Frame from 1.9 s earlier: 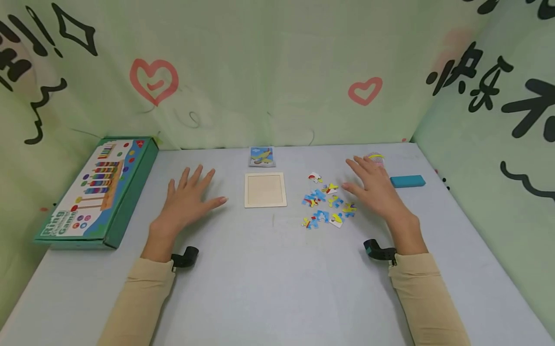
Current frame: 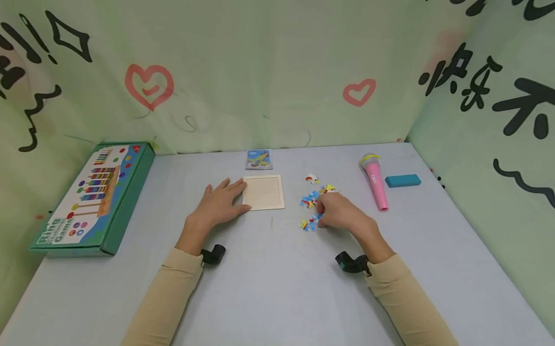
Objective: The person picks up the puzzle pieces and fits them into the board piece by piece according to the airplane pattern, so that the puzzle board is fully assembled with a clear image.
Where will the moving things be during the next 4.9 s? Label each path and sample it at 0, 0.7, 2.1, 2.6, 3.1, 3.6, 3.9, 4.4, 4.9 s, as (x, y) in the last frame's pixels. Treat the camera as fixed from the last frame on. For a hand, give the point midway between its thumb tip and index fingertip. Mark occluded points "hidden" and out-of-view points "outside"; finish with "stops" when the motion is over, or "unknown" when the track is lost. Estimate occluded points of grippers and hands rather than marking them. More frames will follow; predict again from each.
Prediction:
blue sky corner puzzle piece: (317, 219) (313, 195) (255, 183) stops
right hand: (325, 219) (316, 197) (264, 179) (260, 179) (264, 180) (274, 179) (297, 181) (319, 195) (321, 195)

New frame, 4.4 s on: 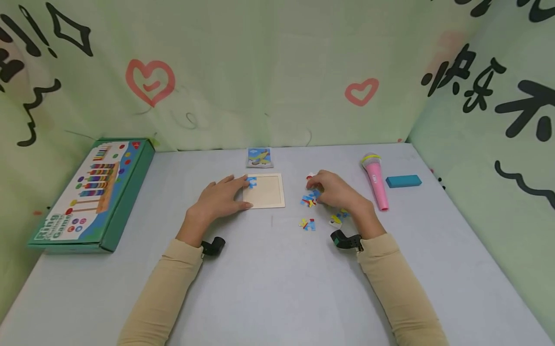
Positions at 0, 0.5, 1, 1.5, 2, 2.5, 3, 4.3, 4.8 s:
blue sky edge puzzle piece: (315, 194) (311, 194) (310, 195) (297, 184) (276, 180) (259, 180) stops
right hand: (319, 194) (322, 194) (322, 190) (306, 181) (284, 175) (271, 175) (270, 175) (269, 174) (286, 173)

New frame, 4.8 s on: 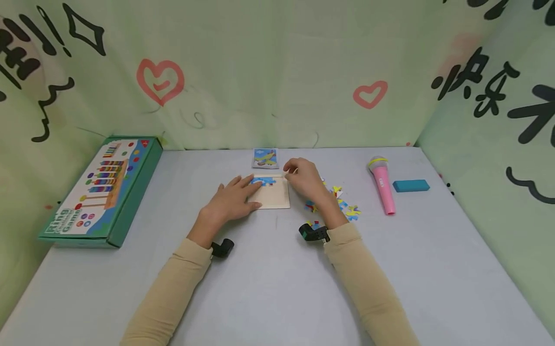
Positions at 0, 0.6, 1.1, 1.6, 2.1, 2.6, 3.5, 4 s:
blue puzzle piece with red and yellow tail: (311, 206) (311, 206) (311, 206) (304, 196) (284, 181) (277, 181) stops
right hand: (292, 174) (314, 204) (317, 205) (308, 190) (293, 176) (286, 177) (287, 179) (287, 181)

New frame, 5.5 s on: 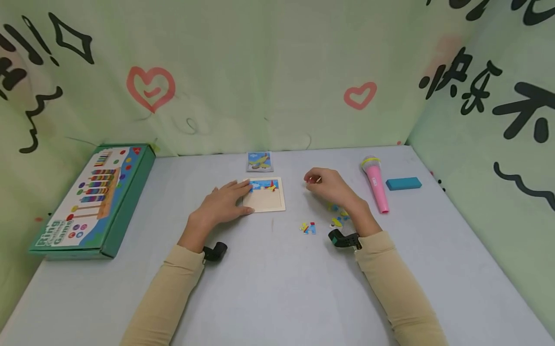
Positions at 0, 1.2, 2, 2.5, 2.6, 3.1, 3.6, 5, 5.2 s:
blue and yellow airplane nose puzzle piece: (335, 208) (335, 208) (334, 206) (331, 206) (329, 205) (310, 198) (286, 193) (252, 193) (252, 193)
right hand: (313, 184) (346, 213) (344, 204) (338, 205) (337, 204) (317, 194) (295, 191) (263, 190) (263, 190)

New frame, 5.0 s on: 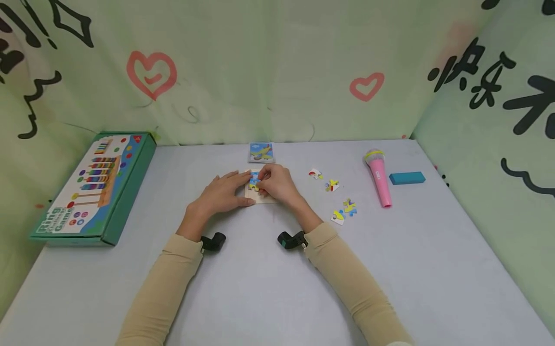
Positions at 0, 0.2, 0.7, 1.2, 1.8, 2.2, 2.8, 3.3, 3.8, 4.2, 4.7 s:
right hand: (266, 182) (265, 182) (264, 183) (264, 183) (264, 185) (264, 186) (263, 185) (266, 187) (276, 195) (314, 202) (355, 203)

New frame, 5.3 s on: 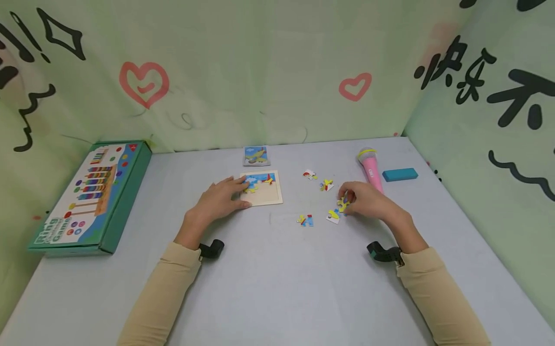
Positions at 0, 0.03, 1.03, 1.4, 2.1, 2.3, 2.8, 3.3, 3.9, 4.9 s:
yellow and blue airplane body puzzle piece: (343, 205) (343, 204) (300, 191) (282, 184) (267, 190) (261, 190) stops
right hand: (349, 205) (349, 204) (310, 188) (289, 184) (274, 182) (271, 182) (266, 181) (267, 182) (269, 183) (302, 195)

